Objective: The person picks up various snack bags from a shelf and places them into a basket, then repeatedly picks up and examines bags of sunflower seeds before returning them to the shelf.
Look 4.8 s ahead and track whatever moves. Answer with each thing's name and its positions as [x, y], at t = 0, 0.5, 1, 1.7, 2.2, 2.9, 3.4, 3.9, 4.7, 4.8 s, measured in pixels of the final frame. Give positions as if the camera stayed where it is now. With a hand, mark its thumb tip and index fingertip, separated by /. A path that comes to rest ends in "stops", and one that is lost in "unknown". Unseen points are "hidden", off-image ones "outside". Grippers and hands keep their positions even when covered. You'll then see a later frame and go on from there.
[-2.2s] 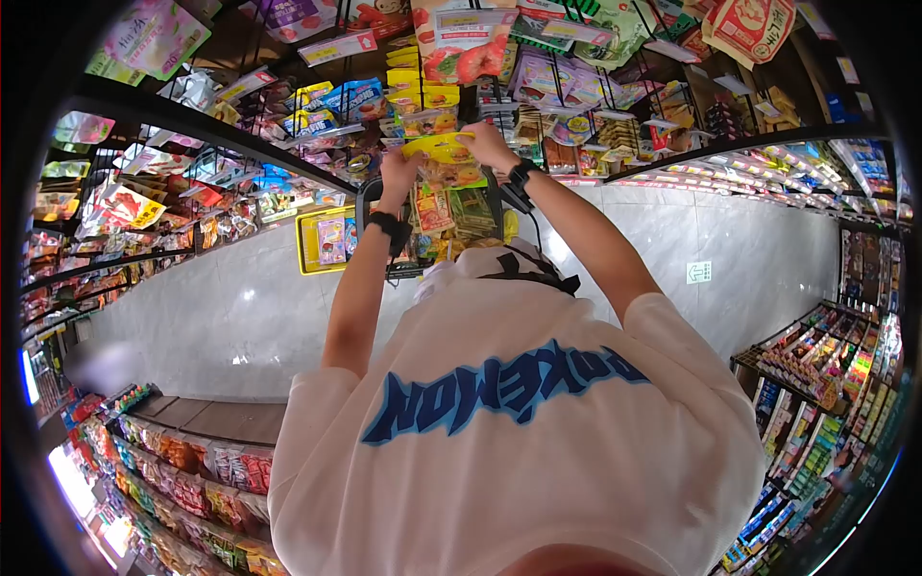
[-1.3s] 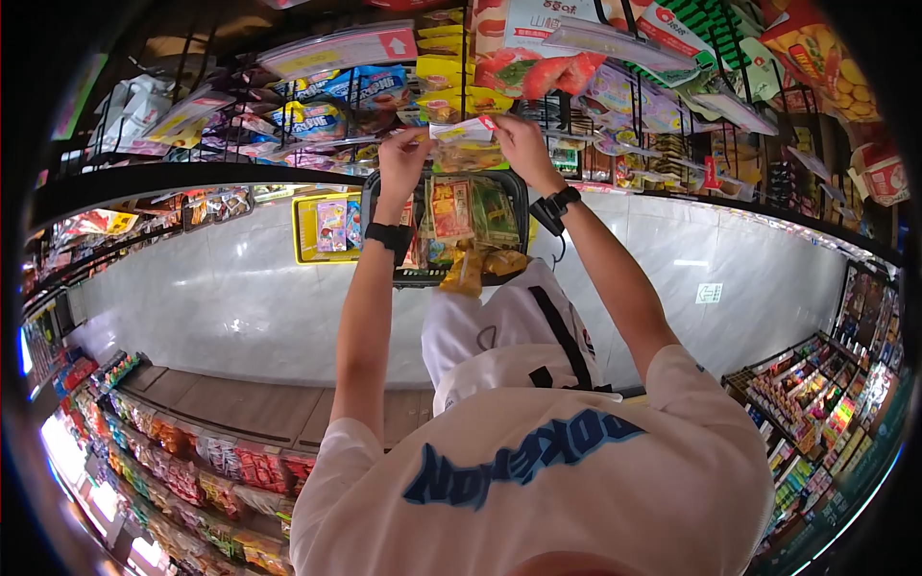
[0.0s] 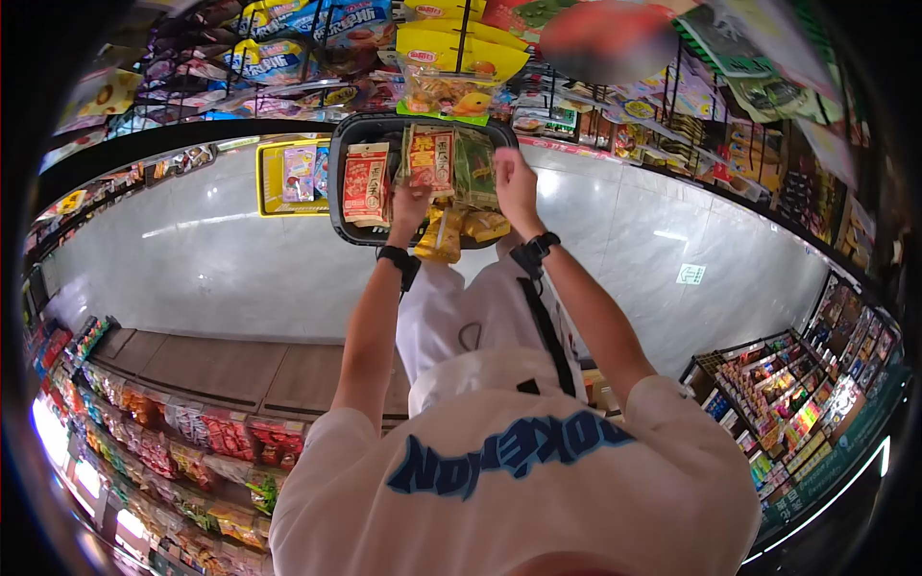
green sunflower seed bag with yellow stripe: [474, 166] [469, 170] [601, 197] [719, 196] [711, 264] [733, 277] [713, 263] [743, 288] [903, 304] [905, 305]
left hand: [433, 186]/[417, 171] [466, 185]/[453, 179] [616, 267]/[622, 225] [733, 257]/[729, 213] [755, 322]/[753, 294] [767, 303]/[770, 288] [752, 292]/[754, 277] [779, 318]/[781, 300] unknown
right hand: [499, 162]/[498, 153] [544, 225]/[538, 218] [714, 202]/[722, 180] [829, 241]/[822, 227] [803, 313]/[797, 300] [818, 330]/[823, 320] [798, 564]/[794, 572] [820, 547]/[822, 548] unknown

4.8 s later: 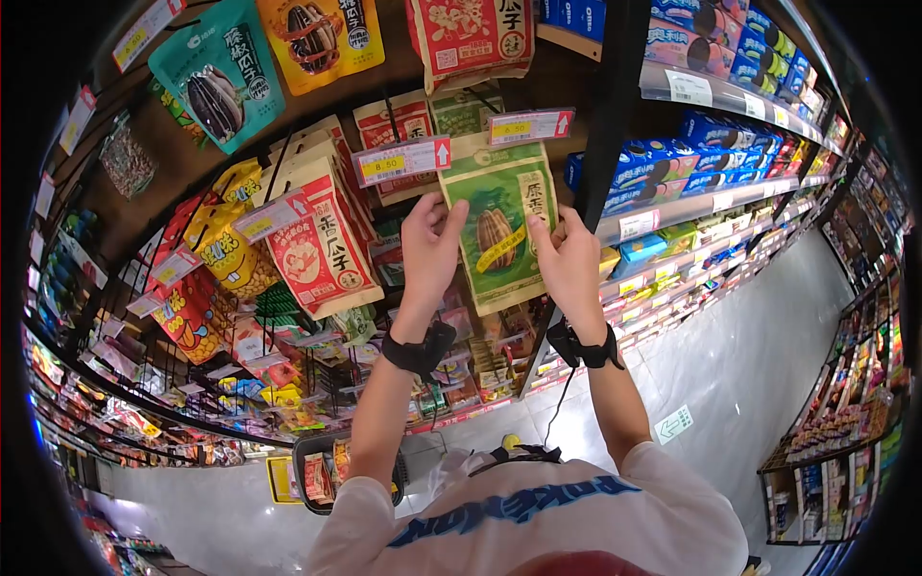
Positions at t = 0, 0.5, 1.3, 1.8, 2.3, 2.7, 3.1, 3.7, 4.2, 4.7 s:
green sunflower seed bag with yellow stripe: [501, 228] [514, 214] [540, 186] [522, 182] [490, 144] [488, 143] [481, 143] [477, 161] stops
left hand: [463, 204]/[459, 195] [474, 191]/[464, 181] [476, 176]/[465, 172] [460, 170]/[454, 162] [462, 159]/[447, 144] [463, 151]/[451, 145] [461, 186]/[441, 170] [453, 230]/[439, 211] [438, 296]/[431, 282] [392, 481]/[384, 472]
right hand: [532, 220]/[550, 215] [529, 213]/[546, 204] [525, 203]/[544, 197] [510, 203]/[536, 190] [500, 224]/[509, 213] [521, 246]/[525, 237] [529, 263]/[531, 254] [510, 270]/[511, 262] [479, 297]/[475, 290] [437, 416]/[435, 418]

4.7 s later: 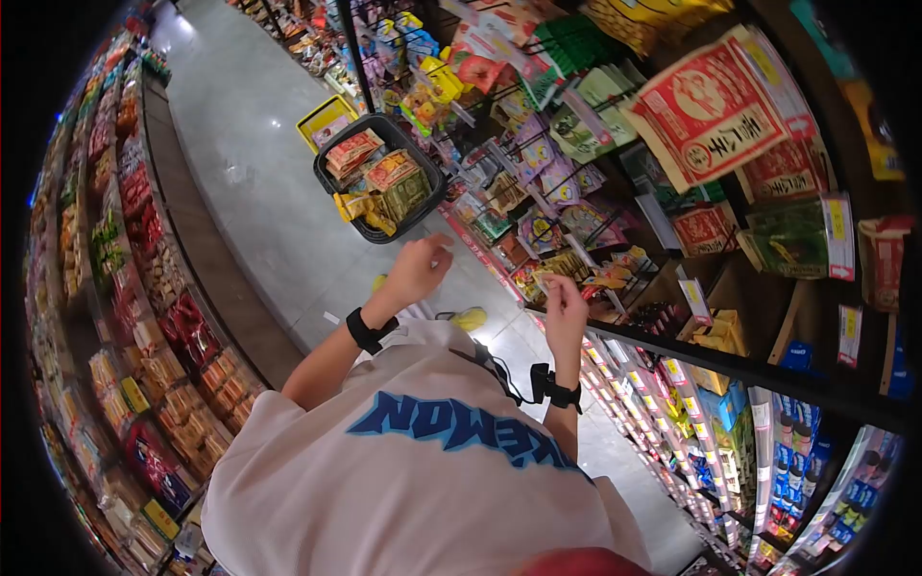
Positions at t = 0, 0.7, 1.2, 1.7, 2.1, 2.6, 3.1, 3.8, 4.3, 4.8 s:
green sunflower seed bag with round illustration: [408, 193] [408, 193] [408, 193] [408, 193] [412, 185] [425, 198] [588, 284] [771, 302] [760, 306] [698, 300]
left hand: [447, 259]/[451, 244] [330, 253]/[332, 249] [309, 248]/[311, 252] [377, 197]/[379, 200] [403, 190]/[402, 189] [384, 178]/[397, 177] [500, 259]/[552, 228] [760, 299]/[777, 263] [742, 292]/[763, 258] [668, 299]/[698, 264]
right hand: [554, 283]/[547, 279] [450, 298]/[452, 303] [468, 313]/[465, 314] [463, 325]/[460, 327] [434, 348]/[431, 351] [462, 293]/[455, 297] [624, 306]/[636, 301] [758, 348]/[772, 355] [736, 339]/[753, 347] [681, 340]/[703, 343]

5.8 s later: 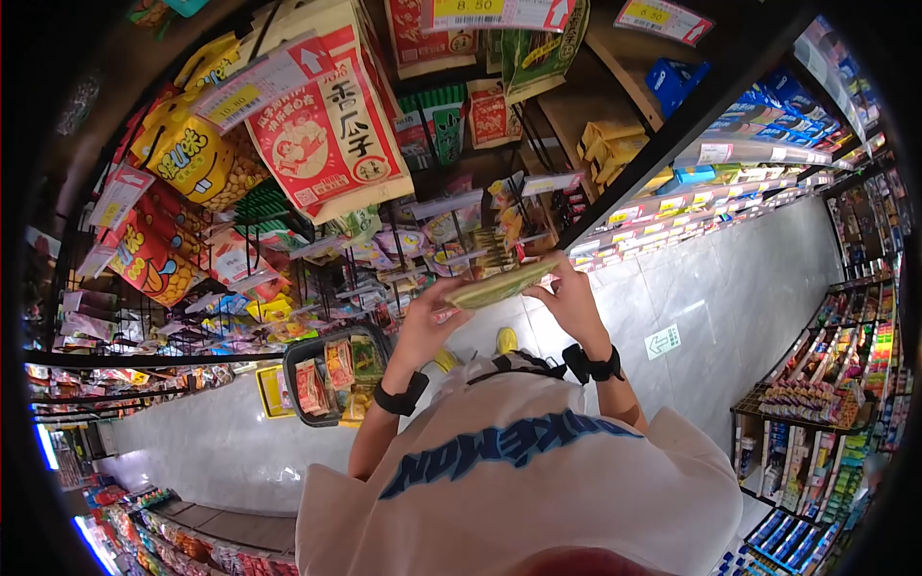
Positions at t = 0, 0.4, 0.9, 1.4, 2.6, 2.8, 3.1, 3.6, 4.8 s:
green sunflower seed bag with round illustration: [503, 284] [513, 215] [528, 231] [472, 273] [402, 295] [426, 292] [479, 283] [527, 284] [417, 351]
left hand: [469, 314]/[465, 284] [477, 256]/[471, 224] [486, 268]/[479, 234] [438, 309]/[433, 281] [377, 316]/[382, 318] [398, 313]/[404, 312] [446, 314]/[449, 304] [501, 318]/[498, 296] [397, 367]/[401, 357]
right hand: [532, 288]/[546, 266] [549, 261]/[561, 233] [553, 271]/[567, 247] [503, 304]/[514, 283] [437, 318]/[441, 300] [461, 320]/[465, 300] [518, 315]/[516, 288] [557, 309]/[558, 288] [444, 361]/[445, 346]

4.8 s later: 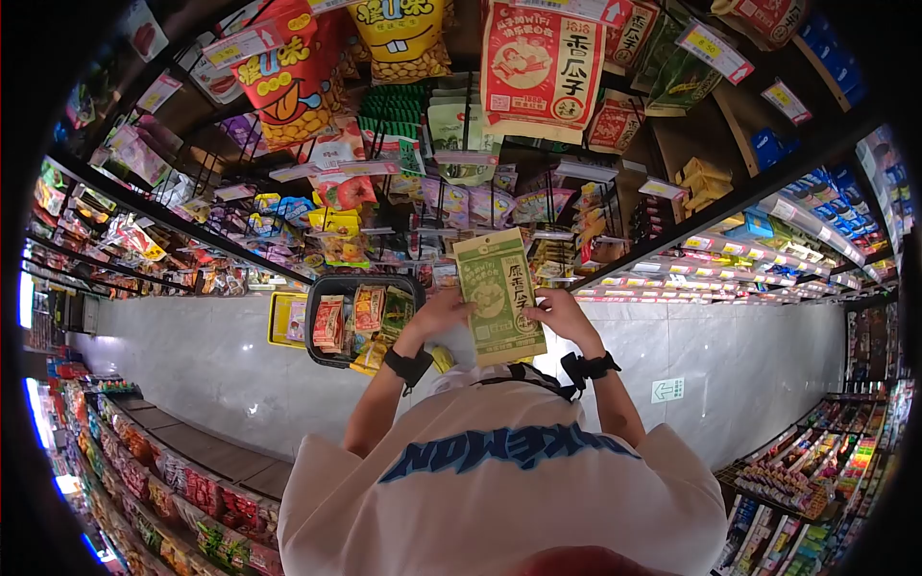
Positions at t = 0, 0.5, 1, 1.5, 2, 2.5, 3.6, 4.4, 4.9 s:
green sunflower seed bag with round illustration: [500, 297] [501, 286] [536, 270] [542, 286] [531, 280] [487, 272] [505, 272] [441, 341] [489, 372]
left hand: [475, 306]/[478, 300] [475, 296]/[473, 283] [505, 286]/[504, 270] [514, 298]/[515, 272] [503, 294]/[502, 273] [459, 280]/[460, 272] [475, 283]/[471, 266] [417, 361]/[419, 333] [459, 390]/[459, 366]
right hand: [525, 313]/[527, 301] [524, 307]/[528, 285] [557, 300]/[567, 279] [557, 315]/[566, 289] [550, 310]/[556, 278] [511, 297]/[512, 280] [526, 300]/[532, 280] [469, 356]/[470, 325] [514, 395]/[514, 366]

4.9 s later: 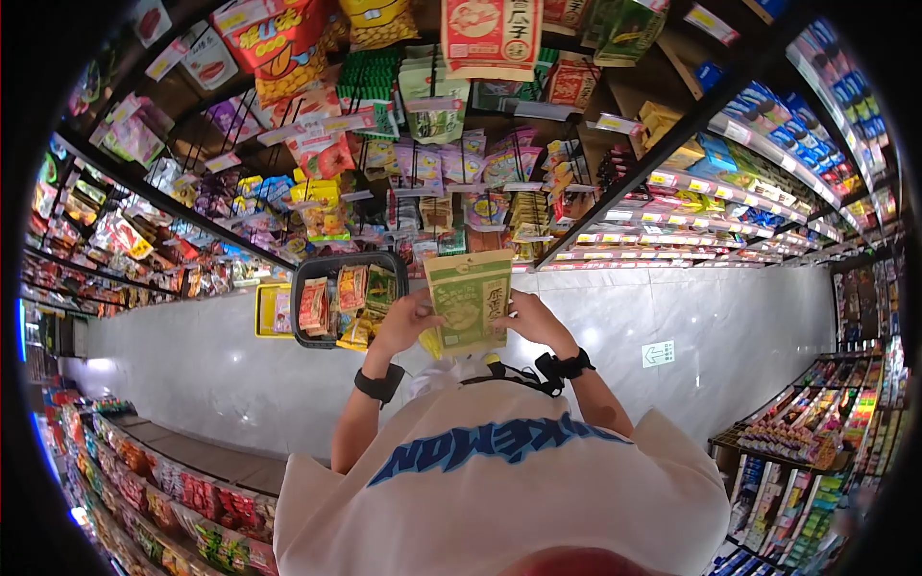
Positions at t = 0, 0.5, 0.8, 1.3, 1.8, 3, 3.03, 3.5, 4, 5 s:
green sunflower seed bag with round illustration: [470, 301] [507, 305] [503, 295] [490, 288] [519, 224] [635, 147] [629, 157] [510, 277] [442, 347] [436, 286]
left hand: [441, 321]/[439, 298] [474, 323]/[470, 305] [472, 307]/[470, 293] [459, 297]/[461, 285] [478, 245]/[474, 205] [607, 161]/[605, 128] [605, 168]/[602, 142] [487, 292]/[488, 269] [414, 361]/[412, 338] [391, 330]/[385, 287]
right hand: [496, 322]/[494, 295] [525, 330]/[526, 301] [528, 321]/[528, 296] [520, 311]/[516, 295] [548, 252]/[547, 231] [656, 178]/[653, 168] [651, 189]/[650, 178] [546, 283]/[547, 265] [476, 349]/[478, 330] [471, 313]/[471, 294]

